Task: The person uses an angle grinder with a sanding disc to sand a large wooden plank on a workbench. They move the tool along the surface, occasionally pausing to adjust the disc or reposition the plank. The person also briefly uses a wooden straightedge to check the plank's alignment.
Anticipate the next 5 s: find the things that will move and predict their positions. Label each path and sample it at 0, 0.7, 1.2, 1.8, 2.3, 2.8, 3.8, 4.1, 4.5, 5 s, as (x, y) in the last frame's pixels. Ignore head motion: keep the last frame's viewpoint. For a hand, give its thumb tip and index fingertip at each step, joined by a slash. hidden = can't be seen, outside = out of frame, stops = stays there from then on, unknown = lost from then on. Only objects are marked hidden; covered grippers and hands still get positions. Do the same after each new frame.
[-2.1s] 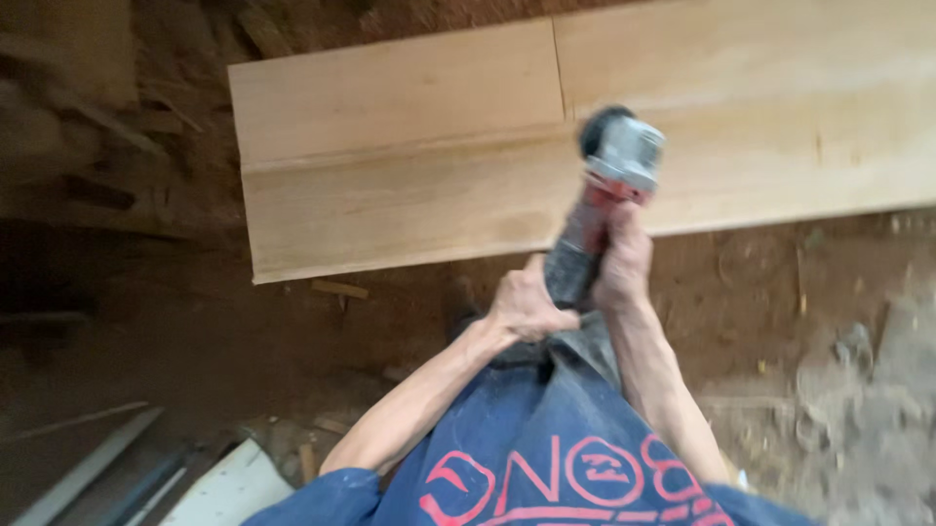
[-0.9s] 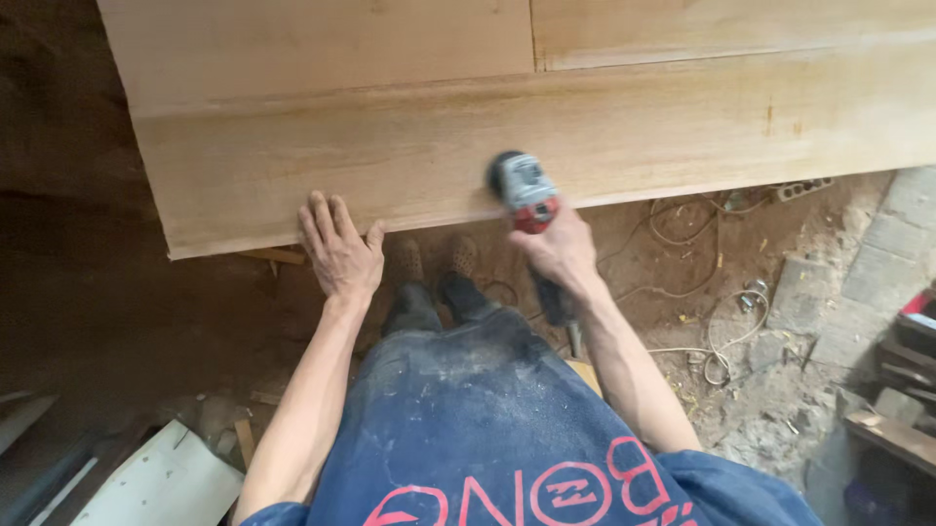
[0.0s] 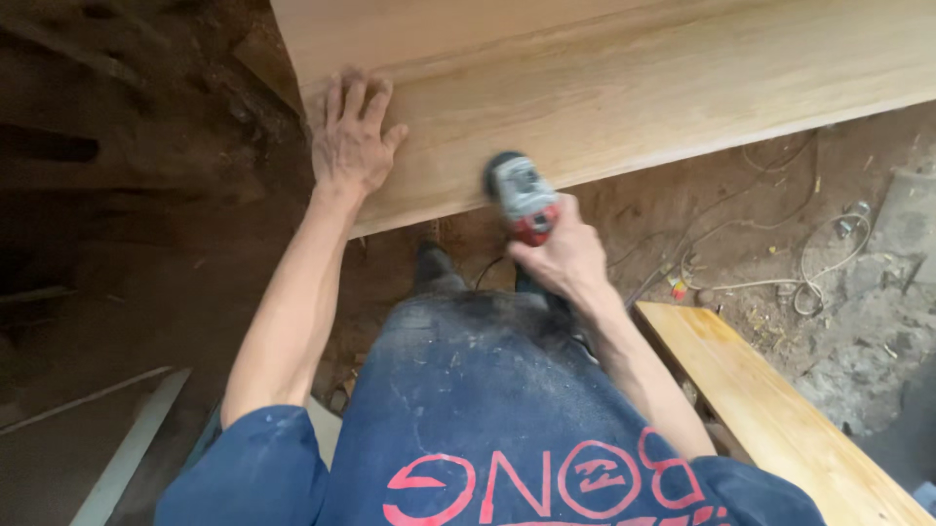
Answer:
red and grey angle grinder: (537, 229) (590, 250) (927, 252) (879, 269) (792, 233) outside (878, 208) outside (888, 244) outside
left hand: (407, 130)/(384, 82) (461, 163)/(441, 111) (679, 141)/(663, 70) (691, 149)/(687, 81) (687, 133)/(690, 80) (692, 130)/(698, 78) (722, 123)/(712, 66) (789, 146)/(793, 80) (782, 129)/(799, 81) (788, 130)/(803, 81)
right hand: (515, 247)/(557, 205) (570, 261)/(600, 239) (900, 247)/outside (864, 278)/(893, 253) (795, 251)/(814, 213) outside (859, 225)/(886, 193) outside (894, 264)/(916, 230) outside

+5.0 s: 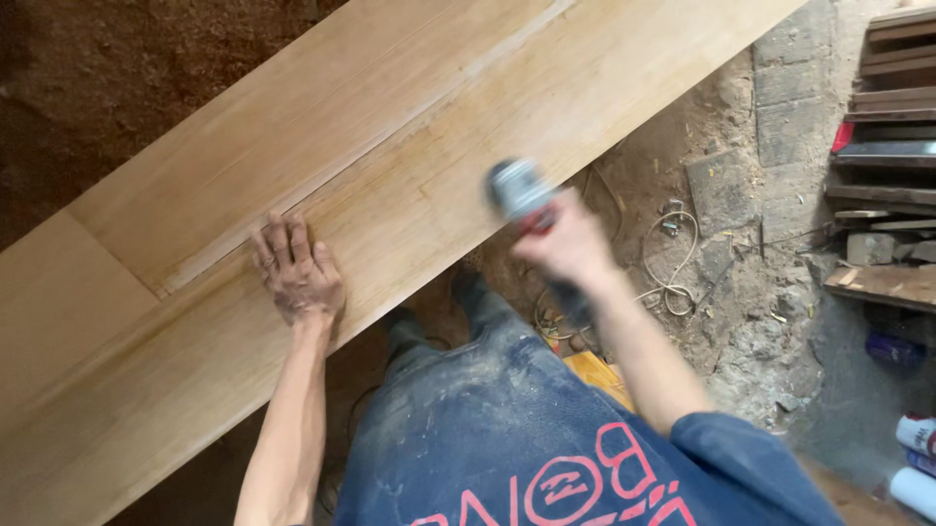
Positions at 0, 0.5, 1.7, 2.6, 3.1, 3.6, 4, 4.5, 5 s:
red and grey angle grinder: (538, 229) (584, 214) (436, 194) (355, 239) (417, 228) (605, 184) (516, 258) (543, 145) (316, 209)
left hand: (321, 247)/(296, 215) (324, 244)/(298, 213) (259, 275)/(206, 264) (262, 281)/(210, 266) (277, 278)/(226, 260) (359, 254)/(304, 216) (375, 246)/(327, 209) (322, 256)/(261, 238) (302, 265)/(245, 259)
right hand: (521, 250)/(551, 208) (546, 220)/(586, 186) (405, 204)/(435, 157) (341, 263)/(354, 205) (396, 246)/(416, 197) (570, 196)/(595, 166) (513, 278)/(527, 232) (515, 155)/(539, 119) (313, 236)/(315, 177)

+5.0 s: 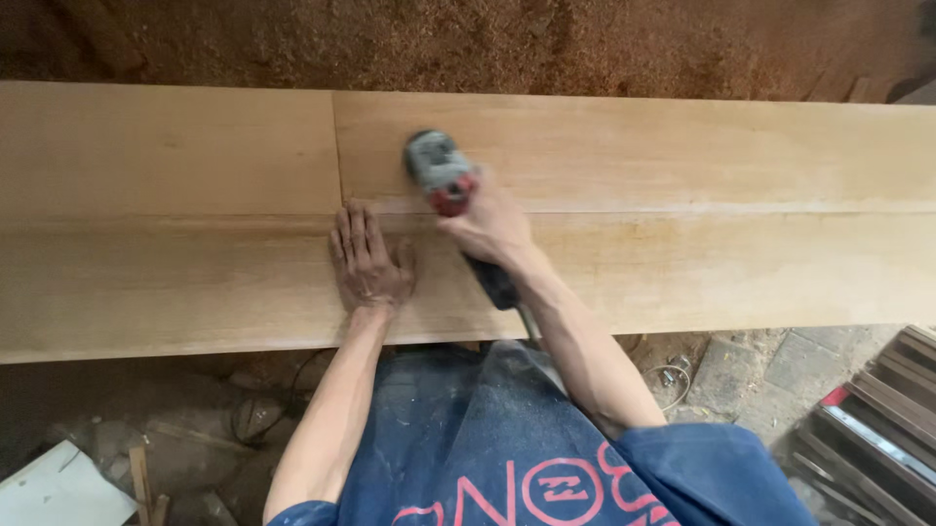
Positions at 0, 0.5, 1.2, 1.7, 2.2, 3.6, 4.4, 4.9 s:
red and grey angle grinder: (461, 205) (586, 198) (375, 194) (557, 205) (473, 235) (788, 240) (854, 200) (647, 178)
left hand: (403, 240)/(362, 205) (404, 237)/(362, 204) (382, 244)/(348, 219) (386, 241)/(352, 214) (364, 238)/(327, 213) (573, 229)/(553, 188) (571, 227)/(552, 189) (572, 218)/(555, 185)
right hand: (446, 225)/(475, 178) (559, 203)/(583, 180) (352, 212)/(388, 165) (528, 213)/(541, 188) (450, 247)/(482, 207) (759, 237)/(786, 215) (822, 199)/(838, 178) (634, 191)/(664, 156)

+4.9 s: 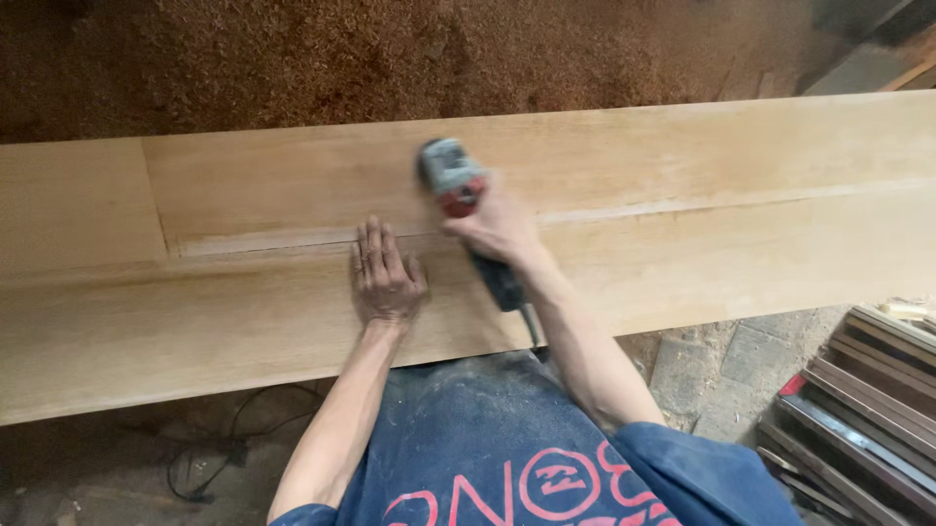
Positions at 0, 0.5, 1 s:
red and grey angle grinder: (468, 209) (584, 155) (477, 166)
left hand: (410, 256)/(385, 226) (414, 249)/(402, 231) (441, 258)/(430, 236)
right hand: (452, 225)/(484, 184) (551, 166)/(578, 127) (474, 182)/(485, 149)

